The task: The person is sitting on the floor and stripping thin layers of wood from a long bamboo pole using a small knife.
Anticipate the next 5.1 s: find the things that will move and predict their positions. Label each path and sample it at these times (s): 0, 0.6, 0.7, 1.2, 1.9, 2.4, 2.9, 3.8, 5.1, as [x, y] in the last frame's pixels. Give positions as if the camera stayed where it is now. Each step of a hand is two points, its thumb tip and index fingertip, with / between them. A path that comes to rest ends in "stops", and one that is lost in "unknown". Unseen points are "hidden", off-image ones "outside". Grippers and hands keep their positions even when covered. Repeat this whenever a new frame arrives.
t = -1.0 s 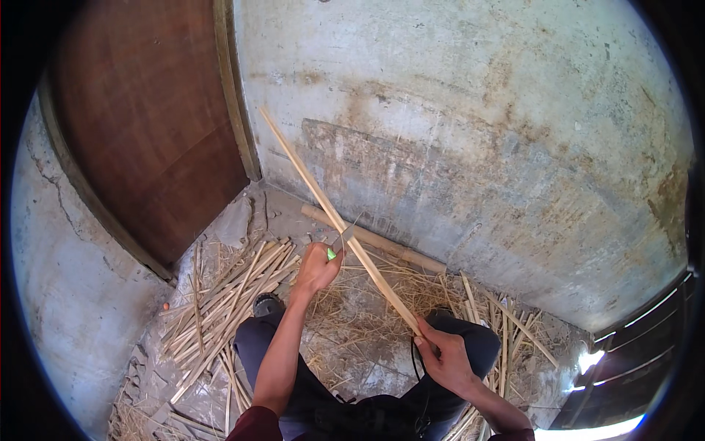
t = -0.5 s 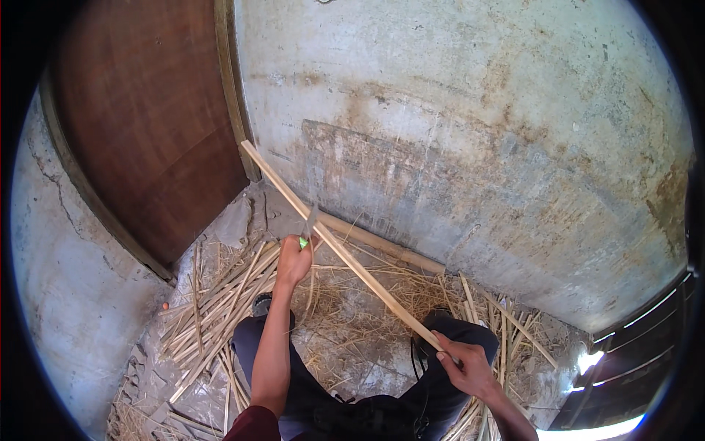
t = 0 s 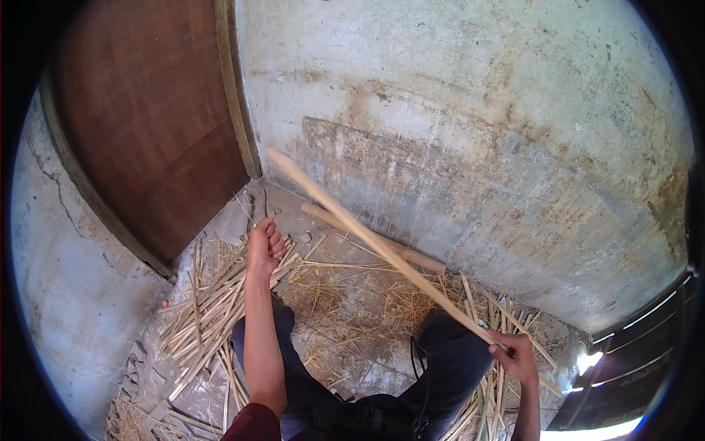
long bamboo strip: [399, 263] [410, 252] [403, 255] [377, 252] [370, 255] [378, 262] [372, 255] [375, 256] [395, 269]
small knife with green handle: [248, 214] [356, 268] [374, 272] [382, 283] [341, 239] [363, 261] [374, 277] [351, 248] [327, 222]
left hand: [270, 214]/[264, 236] [357, 264]/[354, 269] [372, 276]/[367, 281] [381, 289]/[373, 293] [348, 251]/[338, 268] [362, 271]/[350, 281] [370, 282]/[360, 290] [353, 261]/[342, 270] [332, 234]/[320, 246]
right hand: [491, 349]/[488, 329] [475, 338]/[474, 317] [462, 334]/[462, 311] [436, 327]/[434, 302] [433, 346]/[434, 325] [436, 339]/[436, 317] [425, 331]/[425, 308] [435, 344]/[437, 325] [464, 361]/[463, 341]

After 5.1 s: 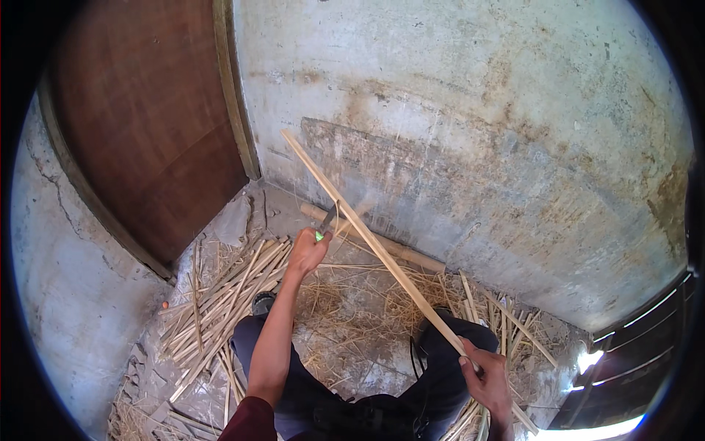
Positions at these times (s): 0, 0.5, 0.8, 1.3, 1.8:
long bamboo strip: [394, 269] [382, 286] [386, 278] [388, 292] [422, 295]
small knife with green handle: [326, 223] [329, 226] [324, 223] [310, 216] [267, 207]
left hand: [331, 234]/[320, 247] [331, 238]/[318, 250] [325, 232]/[310, 247] [312, 225]/[303, 237] [273, 217]/[267, 229]
right hand: [464, 360]/[463, 340] [451, 355]/[451, 333] [454, 354]/[452, 333] [455, 364]/[453, 343] [501, 372]/[496, 356]

